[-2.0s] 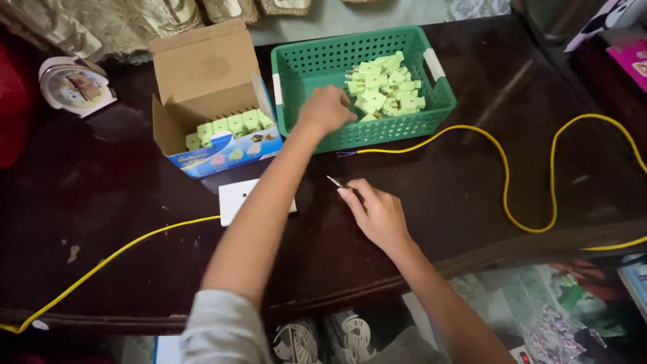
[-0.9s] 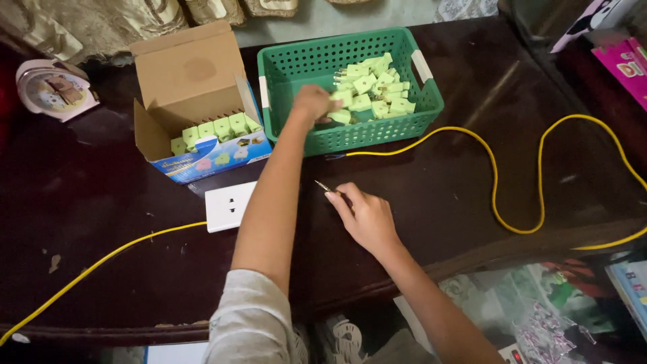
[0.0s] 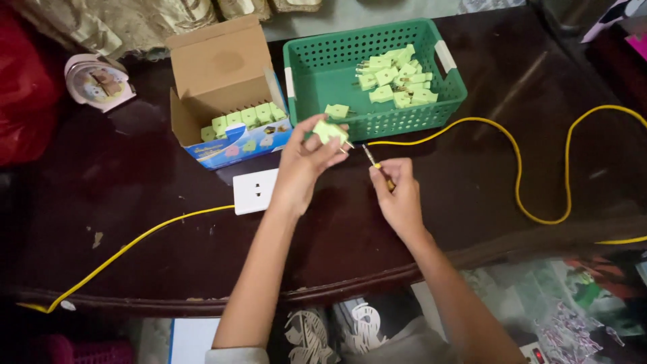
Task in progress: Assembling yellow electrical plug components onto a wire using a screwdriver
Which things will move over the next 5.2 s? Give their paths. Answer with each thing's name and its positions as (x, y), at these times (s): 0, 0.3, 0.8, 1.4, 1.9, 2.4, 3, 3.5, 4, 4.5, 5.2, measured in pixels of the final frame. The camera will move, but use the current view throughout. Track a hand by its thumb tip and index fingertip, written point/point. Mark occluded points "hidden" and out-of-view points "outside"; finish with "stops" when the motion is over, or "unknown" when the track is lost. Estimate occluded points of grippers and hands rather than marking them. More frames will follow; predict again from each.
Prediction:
red and yellow screwdriver: (381, 171) (386, 167) (384, 158) (366, 161) (366, 160) (366, 158) (367, 159) (369, 160) (370, 154) stops
yellow-green plug body: (330, 132) (346, 171) (356, 184) stops
left hand: (338, 141)/(325, 118) (352, 177)/(345, 164) (361, 197)/(351, 178) (359, 195)/(348, 180) stops
right hand: (374, 170)/(385, 165) (383, 169)/(389, 159) (391, 146)/(400, 137) (369, 155)/(363, 146) (361, 152)/(364, 144) (373, 145)/(367, 140) (373, 140)/(374, 140) (382, 140)/(376, 134) (402, 130)/(367, 127) (384, 136)/(367, 127) (389, 133)/(367, 125)

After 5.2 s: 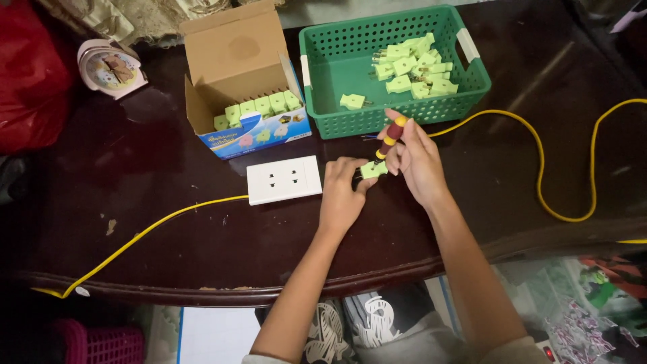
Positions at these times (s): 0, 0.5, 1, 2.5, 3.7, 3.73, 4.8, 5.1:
red and yellow screwdriver: (389, 141) (390, 143) (394, 148) (408, 128) (399, 140) (399, 140) (402, 139) (405, 139)
yellow-green plug body: (373, 170) (372, 169) (371, 169) (368, 155) (377, 182) stops
tiny metal screw: hidden hidden hidden (371, 144) (367, 162) (367, 162) hidden hidden
left hand: (376, 179)/(367, 165) (375, 178)/(366, 163) (373, 177)/(365, 162) (366, 166)/(361, 149) (380, 201)/(376, 200) (379, 200)/(374, 199) (385, 175)/(370, 150) (383, 175)/(369, 154)
right hand: (411, 121)/(387, 112) (410, 123)/(393, 126) (393, 132)/(394, 132) (423, 116)/(415, 113) (413, 120)/(408, 133) (413, 120)/(408, 132) (416, 121)/(411, 133) (419, 120)/(413, 132)

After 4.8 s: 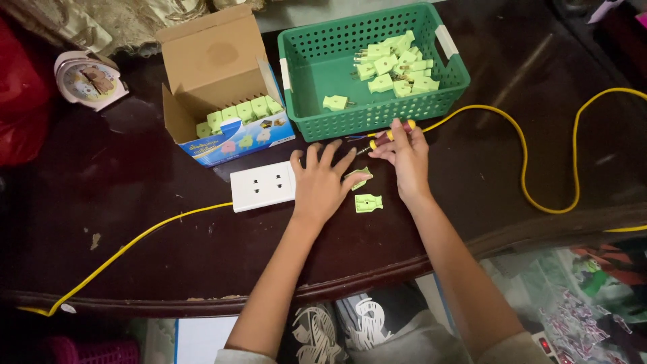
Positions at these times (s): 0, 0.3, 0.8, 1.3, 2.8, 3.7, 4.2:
red and yellow screwdriver: (384, 139) (387, 138) (385, 140) (383, 146) (378, 162) (380, 165) (374, 156)
small brass plug prong: hidden hidden (343, 181) (347, 164) (348, 151) stops
left hand: (368, 176)/(353, 151) (366, 176)/(352, 155) (341, 179)/(337, 179) (335, 167)/(338, 168) (347, 158)/(346, 151) stops
right hand: (396, 120)/(393, 132) (400, 119)/(396, 130) (396, 125)/(397, 130) (385, 148)/(392, 143) (376, 162)/(372, 162) (370, 171)/(375, 155) (373, 161)/(371, 152)

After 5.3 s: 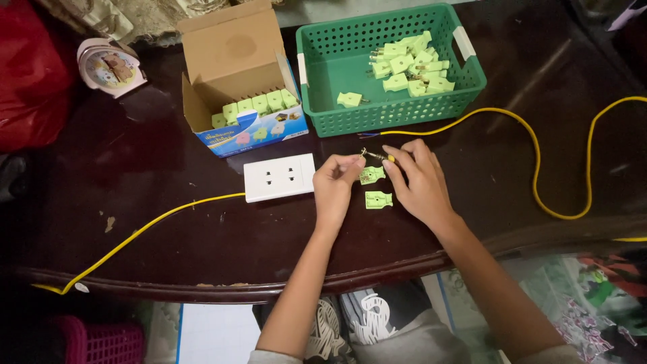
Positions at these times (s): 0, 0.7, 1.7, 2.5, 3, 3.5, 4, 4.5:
right hand: (386, 162)/(386, 152) (384, 171)/(394, 161) (384, 169)/(391, 160) (388, 164)/(389, 157) (384, 169)/(393, 160) (382, 171)/(396, 155) (389, 166)/(393, 159) (386, 169)/(398, 160)

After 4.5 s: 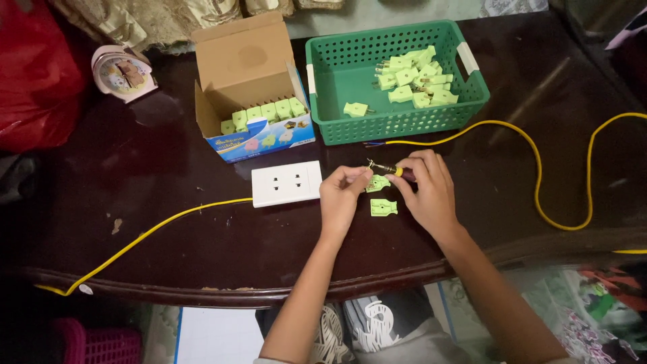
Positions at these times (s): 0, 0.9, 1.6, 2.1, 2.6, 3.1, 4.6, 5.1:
small brass plug prong: (370, 164) (369, 163) (361, 164) (356, 169) stops
small brass plug prong: hidden hidden (364, 187) (364, 187) (366, 187) (366, 162) (367, 168) (367, 169)
left hand: (373, 173)/(371, 170) (372, 172)/(370, 170) (352, 172)/(355, 175) (346, 174)/(348, 177) (359, 187)/(362, 189) (361, 166)/(360, 161) (370, 176)/(368, 168) (370, 178)/(368, 172)

